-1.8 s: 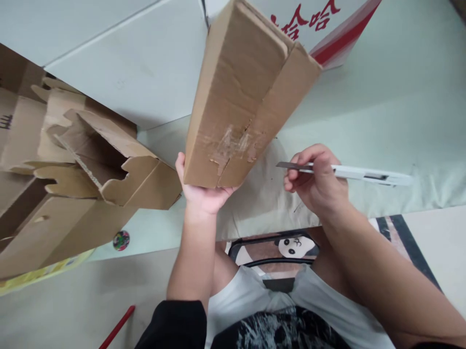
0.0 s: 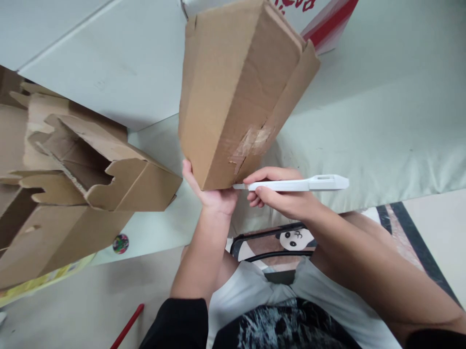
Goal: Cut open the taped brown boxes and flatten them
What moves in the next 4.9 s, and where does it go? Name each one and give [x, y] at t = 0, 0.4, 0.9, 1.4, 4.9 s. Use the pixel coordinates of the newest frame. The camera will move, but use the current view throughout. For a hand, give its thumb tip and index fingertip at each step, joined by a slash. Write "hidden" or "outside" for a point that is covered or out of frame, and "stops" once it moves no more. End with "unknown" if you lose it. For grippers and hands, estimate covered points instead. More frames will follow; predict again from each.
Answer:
taped brown cardboard box: [237, 93] [237, 92] [253, 94] [268, 105] [268, 116]
white utility knife: [293, 185] [293, 184] [304, 185] [309, 196] [328, 179]
left hand: [186, 155]/[211, 145] [183, 155]/[208, 138] [189, 151]/[219, 142] [198, 148]/[230, 150] [202, 144]/[231, 150]
right hand: [250, 191]/[242, 187] [251, 189]/[242, 185] [255, 185]/[248, 188] [261, 191]/[252, 192] [279, 181]/[272, 184]

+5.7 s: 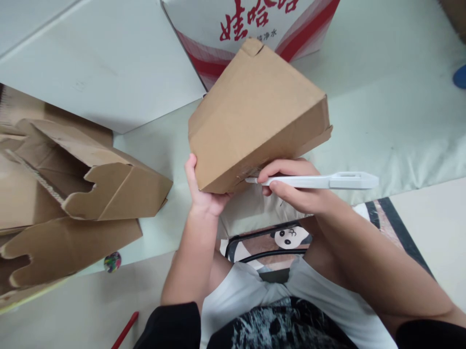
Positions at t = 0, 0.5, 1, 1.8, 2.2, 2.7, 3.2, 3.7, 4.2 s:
taped brown cardboard box: [256, 116] [256, 116] [255, 115] [236, 111] [236, 114] [230, 111] [194, 107] [216, 110] [212, 111]
white utility knife: [313, 181] [312, 182] [312, 183] [292, 185] [290, 181] [312, 170] [328, 163] [281, 184] [275, 183]
left hand: [188, 150]/[218, 151] [191, 150]/[218, 151] [192, 151]/[218, 150] [171, 151]/[200, 149] [173, 151]/[205, 150] [165, 152]/[201, 147] [169, 162]/[200, 147] [180, 164]/[211, 146] [171, 164]/[205, 150]
right hand: [264, 183]/[258, 186] [264, 184]/[258, 187] [266, 185]/[258, 188] [253, 188]/[255, 190] [249, 185]/[249, 180] [276, 163]/[278, 155] [314, 139]/[291, 141] [254, 180]/[257, 170] [255, 173]/[254, 172]

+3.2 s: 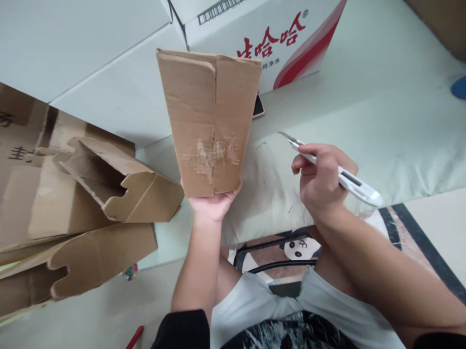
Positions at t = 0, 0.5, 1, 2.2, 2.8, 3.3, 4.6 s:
taped brown cardboard box: [210, 122] [229, 125] [226, 126] [228, 135] [220, 133] [219, 132] [227, 131]
white utility knife: [331, 169] [289, 187] [284, 187] [285, 187] [283, 188] [282, 189] [295, 193]
left hand: [187, 170]/[214, 157] [197, 172]/[224, 155] [190, 172]/[219, 159] [193, 175]/[218, 163] [188, 176]/[213, 163] [188, 174]/[213, 163] [190, 173]/[217, 161]
right hand: [317, 148]/[297, 150] [265, 185]/[267, 175] [265, 179]/[265, 177] [262, 178]/[264, 172] [259, 184]/[261, 177] [260, 184]/[262, 177] [268, 186]/[264, 183]

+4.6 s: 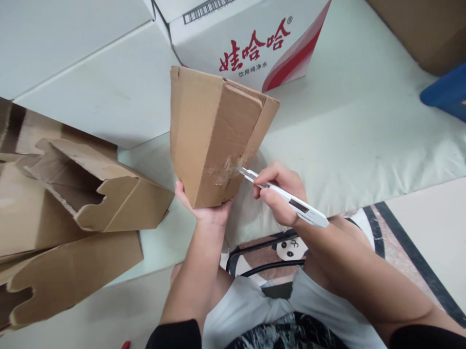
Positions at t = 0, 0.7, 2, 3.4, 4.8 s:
taped brown cardboard box: [216, 134] [193, 133] [210, 130] [223, 131] [230, 131]
white utility knife: [284, 197] [289, 198] [275, 193] [275, 199] [280, 202]
left hand: [177, 177]/[206, 164] [162, 178]/[189, 168] [175, 175]/[202, 161] [181, 177]/[207, 165] [184, 171]/[211, 164]

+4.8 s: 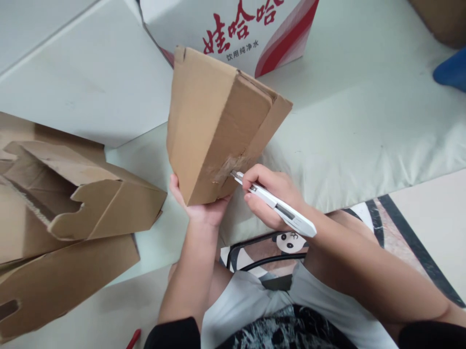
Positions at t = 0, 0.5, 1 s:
taped brown cardboard box: [218, 124] [201, 116] [156, 114]
white utility knife: [274, 203] [272, 198] [292, 195]
left hand: [171, 171]/[200, 161] [152, 172]/[183, 160] [117, 182]/[143, 156]
right hand: [248, 198]/[248, 191] [244, 196]/[242, 192] [262, 182]/[264, 188]

